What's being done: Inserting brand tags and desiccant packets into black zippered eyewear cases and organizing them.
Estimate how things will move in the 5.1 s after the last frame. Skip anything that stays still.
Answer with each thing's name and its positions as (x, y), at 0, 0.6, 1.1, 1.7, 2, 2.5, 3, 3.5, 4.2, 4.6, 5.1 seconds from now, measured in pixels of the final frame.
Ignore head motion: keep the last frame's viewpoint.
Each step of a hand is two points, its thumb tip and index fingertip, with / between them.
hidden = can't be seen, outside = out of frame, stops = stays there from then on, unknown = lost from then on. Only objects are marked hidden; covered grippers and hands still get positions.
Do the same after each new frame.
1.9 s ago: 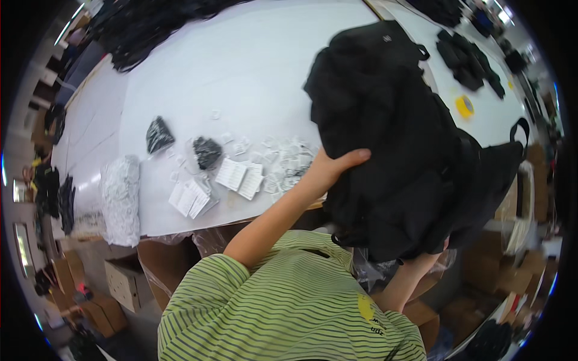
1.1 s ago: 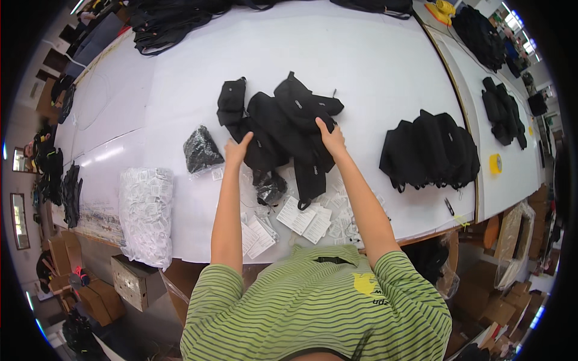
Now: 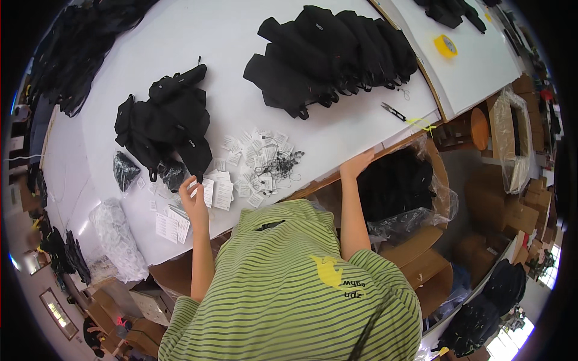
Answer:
black and white brand tag: hidden hidden (203, 188) (197, 187) (198, 189) (257, 228) (253, 221) (254, 204) (253, 206) (261, 217) (254, 212)
black tag string: hidden hidden hidden hidden hidden (276, 176) (263, 190) (253, 185) (256, 188) (255, 194) (252, 189)
left hand: (200, 186)/(194, 177) (213, 198)/(201, 190) (222, 194)/(199, 185) (206, 193)/(204, 188) (209, 200)/(206, 195) (253, 229)/(250, 221) (256, 227)/(253, 215) (254, 206)/(248, 189) (255, 207)/(249, 189) (251, 202)/(252, 194) (206, 180)/(196, 179)
right hand: (348, 143)/(368, 139) (361, 165)/(388, 154) (364, 166)/(392, 158) (382, 152)/(393, 143) (292, 165)/(293, 161) (285, 189)/(285, 185) (263, 186)/(264, 188) (256, 190)/(259, 188) (260, 192)/(263, 190) (257, 193)/(263, 193) (254, 185)/(256, 191)

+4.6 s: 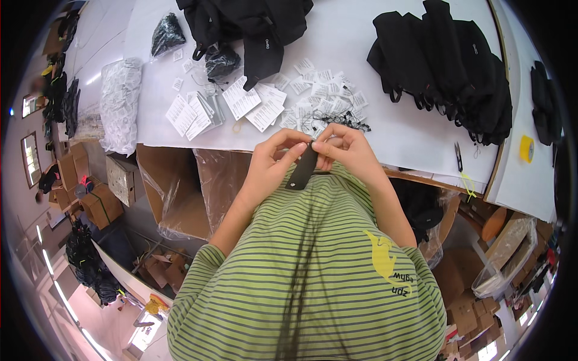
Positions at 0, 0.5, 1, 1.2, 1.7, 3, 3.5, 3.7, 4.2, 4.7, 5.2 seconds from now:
black zippered eyewear case: (263, 57) (263, 57) (308, 98) (311, 98) (302, 101) (316, 113) (316, 123) (316, 121) (334, 149) (329, 164) (317, 171)
black and white brand tag: (303, 169) (298, 158) (310, 147) (315, 143) (329, 130) hidden hidden hidden hidden hidden hidden
black tag string: (312, 142) (312, 134) (319, 116) (315, 124) (312, 117) (324, 147) hidden hidden hidden hidden hidden
left hand: (303, 147)/(307, 138) (254, 89)/(244, 82) (309, 122)/(315, 116) (305, 128)/(312, 121) (279, 115)/(279, 113) (324, 152)/(318, 142) (362, 199)/(358, 191) (361, 199)/(359, 191) (314, 154)/(321, 143) (304, 178)/(316, 167) (299, 200)/(316, 191)
right hand: (316, 142)/(319, 145) (317, 131)/(313, 138) (319, 128)/(320, 123) (319, 131)/(319, 125) (340, 126)/(349, 117) (327, 153)/(328, 144) (315, 136)/(335, 122) (321, 145)/(336, 131) (350, 149)/(350, 145) (352, 164)/(352, 159) (348, 157)/(350, 153)

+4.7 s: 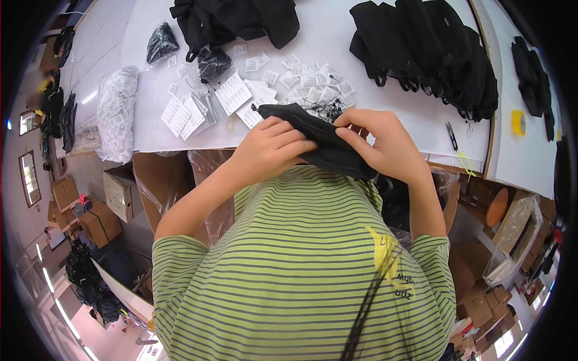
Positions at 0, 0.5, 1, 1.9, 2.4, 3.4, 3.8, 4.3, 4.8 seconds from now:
black zippered eyewear case: (322, 141) (310, 148) (298, 148) (304, 149) (325, 132) (349, 101) (315, 80) (321, 99) (311, 94)
black and white brand tag: hidden hidden (345, 147) (365, 86) (321, 123) (353, 104) hidden hidden hidden
left hand: (298, 158)/(308, 143) (294, 181)/(311, 169) (287, 158)/(288, 156) (286, 169)/(282, 158) (320, 149)/(321, 137) (338, 88)/(335, 76) (299, 82)/(299, 64) (318, 89)/(318, 79) (309, 80)/(317, 78)
right hand: (343, 131)/(343, 128) (338, 125)/(340, 121) (339, 163)/(336, 125) (369, 86)/(359, 90) (336, 127)/(344, 125) (359, 125)/(365, 121) (343, 111)/(350, 104) (371, 75)/(347, 74) (340, 99)/(350, 101)

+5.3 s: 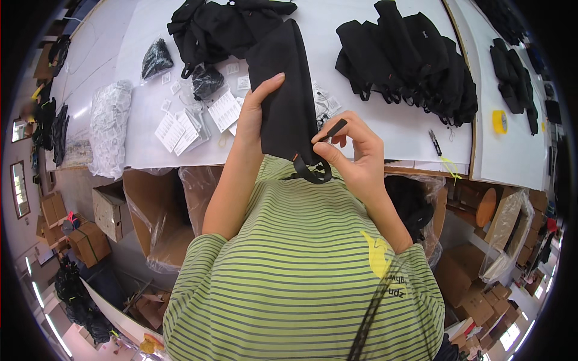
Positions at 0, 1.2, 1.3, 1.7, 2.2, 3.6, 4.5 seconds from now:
black zippered eyewear case: (285, 95) (283, 97) (289, 90) (443, 39) (427, 46) stops
black and white brand tag: hidden hidden hidden (231, 106) (223, 104) (267, 178) (286, 166)
left hand: (280, 77)/(291, 78) (273, 75)/(284, 73) (272, 75)/(283, 70) (241, 113)/(223, 96) (230, 115)/(228, 108) (265, 183)/(268, 175) (283, 170)/(284, 162)
right hand: (315, 147)/(322, 142) (320, 129)/(323, 110) (329, 119)/(334, 97) (459, 60)/(459, 55) (371, 85)/(371, 80) (303, 124)/(306, 121) (359, 135)/(360, 130)

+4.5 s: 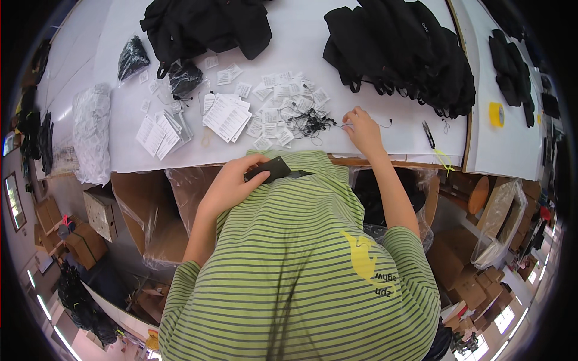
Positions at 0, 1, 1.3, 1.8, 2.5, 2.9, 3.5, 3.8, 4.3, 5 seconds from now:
black zippered eyewear case: (253, 32) (253, 32) (253, 32) (253, 32) (279, 56) (287, 89) (287, 96) (297, 101) stops
black and white brand tag: (270, 170) (286, 158) (281, 161) (301, 102) (309, 117) (299, 119) (320, 119) (327, 119) (314, 112) (347, 77)
black tag string: (361, 124) (298, 129) (287, 128) (313, 87) (300, 76) (287, 102) (306, 101) (308, 114) (307, 115) (328, 88)
left hand: (268, 175)/(268, 165) (281, 150)/(286, 130) (280, 128)/(280, 127) (219, 10)/outside (270, 76)/(256, 76) (282, 103)/(282, 101) (273, 106)/(275, 104) (300, 125)/(298, 121) (301, 124)/(298, 122) (301, 134)/(292, 110)
right hand: (348, 127)/(349, 122) (297, 134)/(299, 131) (288, 129)/(288, 133) (317, 88)/(314, 94) (303, 87)/(305, 86) (295, 106)/(294, 102) (336, 102)/(338, 100) (325, 104)/(322, 105) (314, 108)/(309, 113) (334, 90)/(333, 97)

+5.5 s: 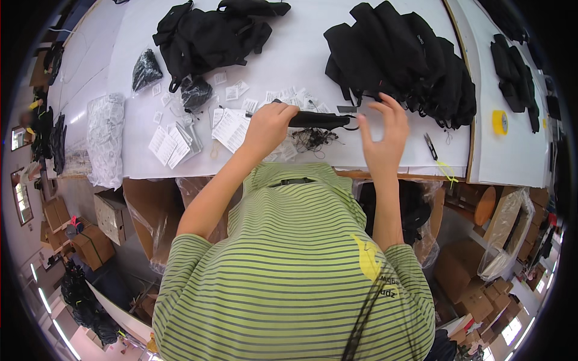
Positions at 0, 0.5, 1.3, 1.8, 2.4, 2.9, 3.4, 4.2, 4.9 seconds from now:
black zippered eyewear case: (309, 118) (290, 112) (284, 136) (290, 135) (278, 139) (289, 143) (270, 165) (306, 182) (316, 152)
black and white brand tag: (347, 109) (329, 161) hidden hidden hidden (332, 161) (372, 153) (353, 107) (312, 141)
black tag string: hidden hidden hidden hidden hidden hidden (335, 151) (356, 149) hidden
left hand: (292, 116)/(295, 111) (282, 138)/(284, 124) (285, 164)/(285, 153) (281, 159)/(279, 151) (277, 163)/(280, 157) (272, 169)/(270, 156) (258, 164)/(251, 156) (292, 197)/(285, 186) (311, 168)/(307, 157)
right hand: (361, 112)/(369, 109) (320, 129)/(324, 124) (309, 155)/(313, 149) (308, 149)/(311, 143) (300, 148)/(303, 143) (317, 175)/(316, 138) (369, 161)/(370, 159) (365, 107)/(342, 112) (328, 154)/(342, 153)

